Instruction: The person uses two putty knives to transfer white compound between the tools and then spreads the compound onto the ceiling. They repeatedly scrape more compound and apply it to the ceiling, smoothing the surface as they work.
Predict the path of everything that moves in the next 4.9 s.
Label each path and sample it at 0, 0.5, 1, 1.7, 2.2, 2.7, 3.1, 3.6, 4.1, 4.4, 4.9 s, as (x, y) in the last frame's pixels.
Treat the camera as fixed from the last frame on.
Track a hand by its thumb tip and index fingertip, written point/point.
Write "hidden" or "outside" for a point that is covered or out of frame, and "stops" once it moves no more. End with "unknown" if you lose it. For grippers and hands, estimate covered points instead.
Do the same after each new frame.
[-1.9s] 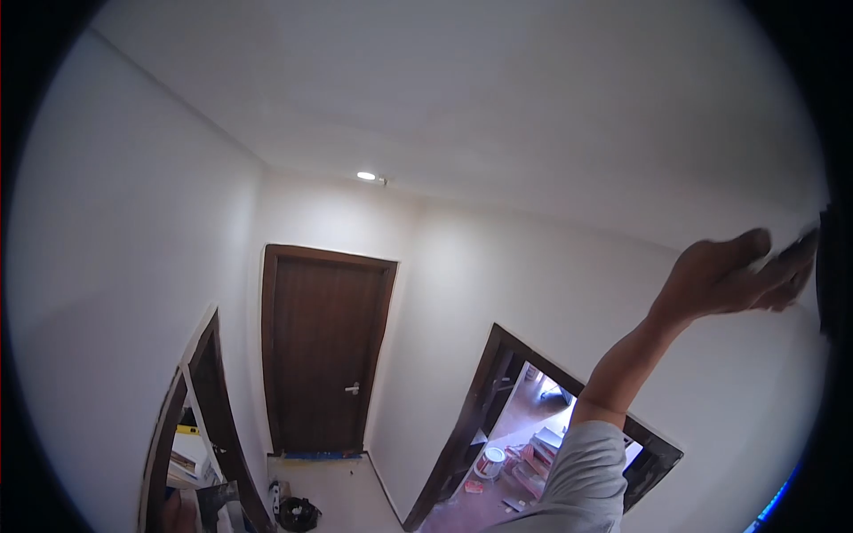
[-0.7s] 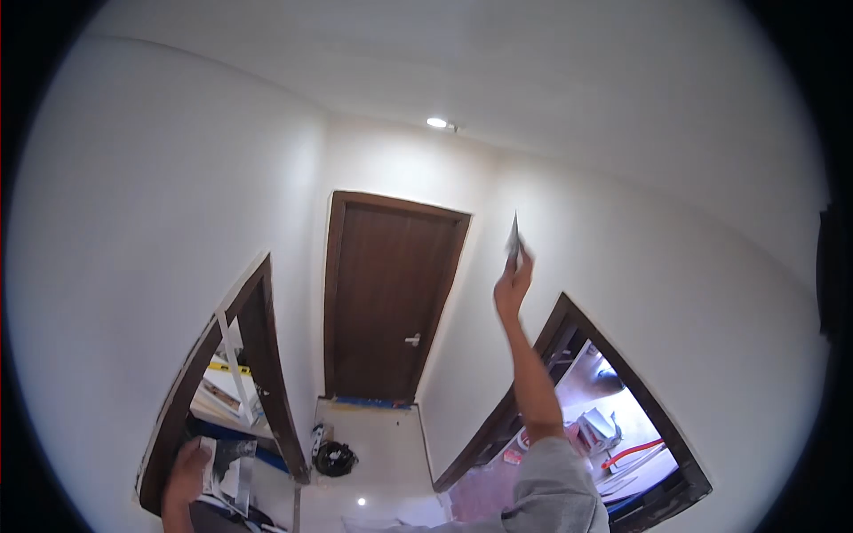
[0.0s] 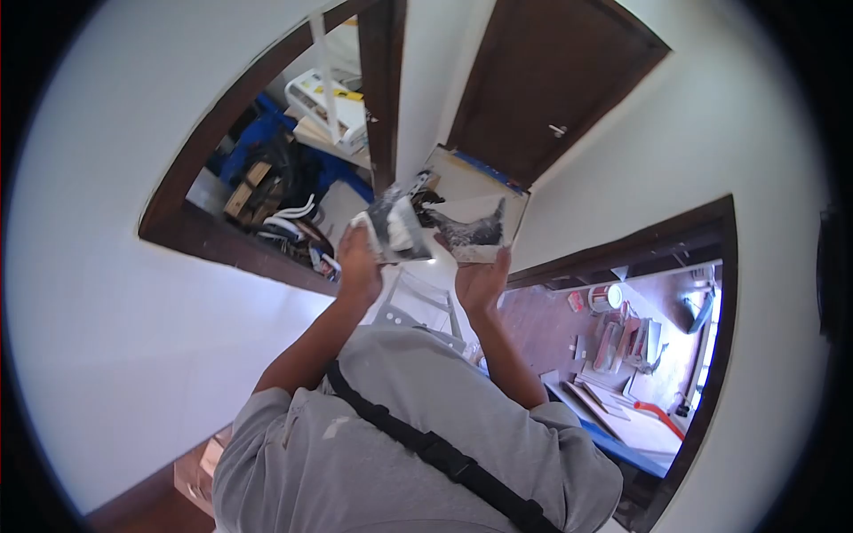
wide metal putty knife: (472, 235) (449, 237) (397, 261) (409, 135) hidden hidden hidden hidden hidden hidden hidden
wide metal putty knife: (393, 228) (395, 239) (376, 248) (113, 312) (47, 330) (45, 325) (45, 325) (46, 325) (49, 357) (41, 299) (45, 328)
left hand: (362, 222)/(373, 215) (366, 230)/(378, 222) (377, 217)/(372, 221) (94, 340)/(93, 311) unknown
right hand: (512, 247)/(487, 214) (457, 246)/(451, 232) (405, 239)/(395, 245) (447, 135)/(420, 121) unknown

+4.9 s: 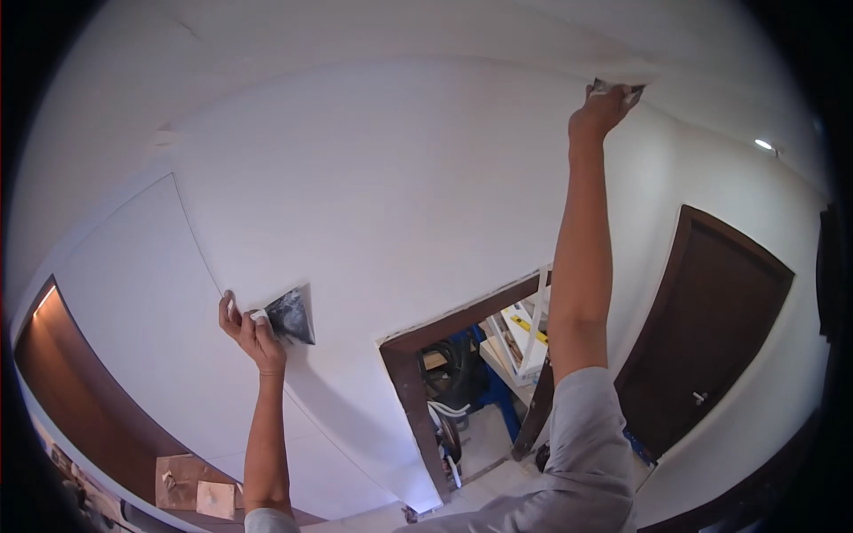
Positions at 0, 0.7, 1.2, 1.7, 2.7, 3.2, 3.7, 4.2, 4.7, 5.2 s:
wide metal putty knife: (616, 92) (189, 101) (573, 103) (633, 57) outside (148, 126) (409, 353) (448, 438) (490, 419) (461, 458)
wide metal putty knife: (287, 316) (288, 317) (289, 317) (290, 316) (285, 319) (301, 298) (291, 341) (421, 415) (438, 445) (440, 417)
left hand: (257, 318)/(257, 303) (257, 318)/(258, 304) (257, 319)/(261, 310) (257, 319)/(262, 312) (257, 321)/(259, 315) (264, 317)/(258, 302) (270, 343)/(267, 324) (399, 412)/(409, 404) (419, 429)/(432, 425) (420, 407)/(422, 408)
right hand: (623, 85)/(633, 85) (167, 129)/(208, 85) (573, 98)/(585, 91) (618, 53)/(647, 56) outside (139, 175)/(143, 118) (423, 363)/(415, 345) (452, 447)/(442, 424) (495, 415)/(488, 407) (471, 457)/(469, 449)

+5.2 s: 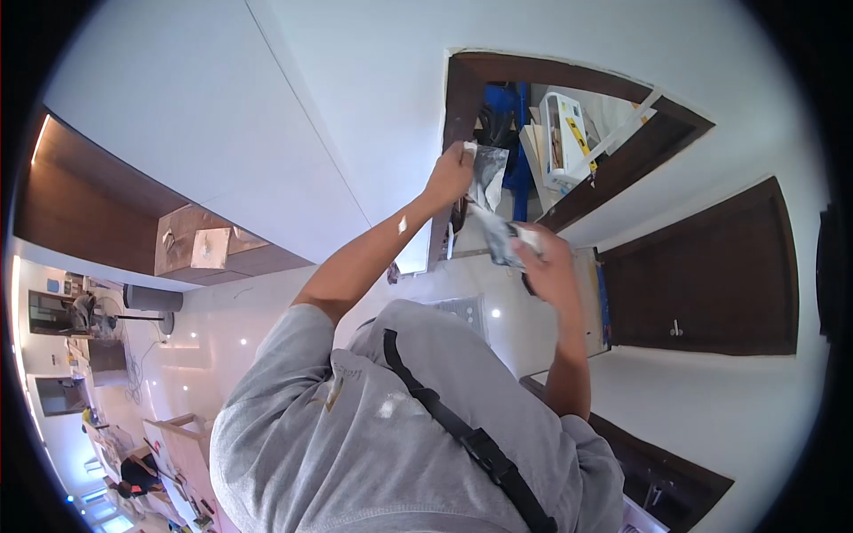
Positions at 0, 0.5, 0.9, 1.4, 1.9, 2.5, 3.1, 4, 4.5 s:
wide metal putty knife: (504, 237) (451, 235) (539, 231) (542, 231) (486, 235) (509, 235) (545, 223) (478, 234) (637, 190)
wide metal putty knife: (486, 175) (506, 184) (487, 187) (485, 197) (477, 214) (487, 215) (492, 250) (475, 210) (362, 45)
left hand: (468, 154)/(469, 157) (496, 160)/(490, 162) (468, 171)/(484, 171) (465, 175)/(476, 178) (499, 190)/(496, 186) (468, 206)/(484, 203) (479, 223)/(495, 222) (499, 190)/(494, 189) (330, 48)/(334, 37)
right hand: (517, 242)/(516, 229) (479, 258)/(465, 236) (545, 244)/(544, 231) (550, 253)/(549, 233) (496, 228)/(491, 223) (518, 259)/(512, 240) (559, 224)/(546, 211) (493, 228)/(487, 224) (657, 220)/(648, 193)

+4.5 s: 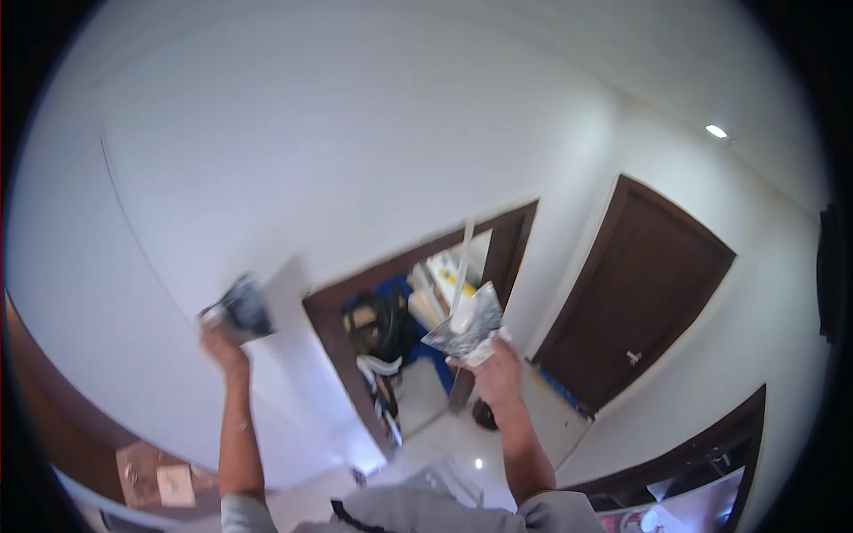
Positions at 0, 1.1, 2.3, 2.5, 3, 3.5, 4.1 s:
wide metal putty knife: (469, 328) (659, 79) (639, 65) (657, 31) (571, 49) (540, 22) (790, 124)
wide metal putty knife: (241, 310) (189, 268) stops
left hand: (222, 319)/(221, 306) (161, 288)/(158, 268) stops
right hand: (495, 338)/(481, 323) (675, 88)/(668, 79) (661, 69)/(643, 61) (649, 27)/(647, 33) (610, 64)/(584, 48) (579, 32)/(550, 18) unknown

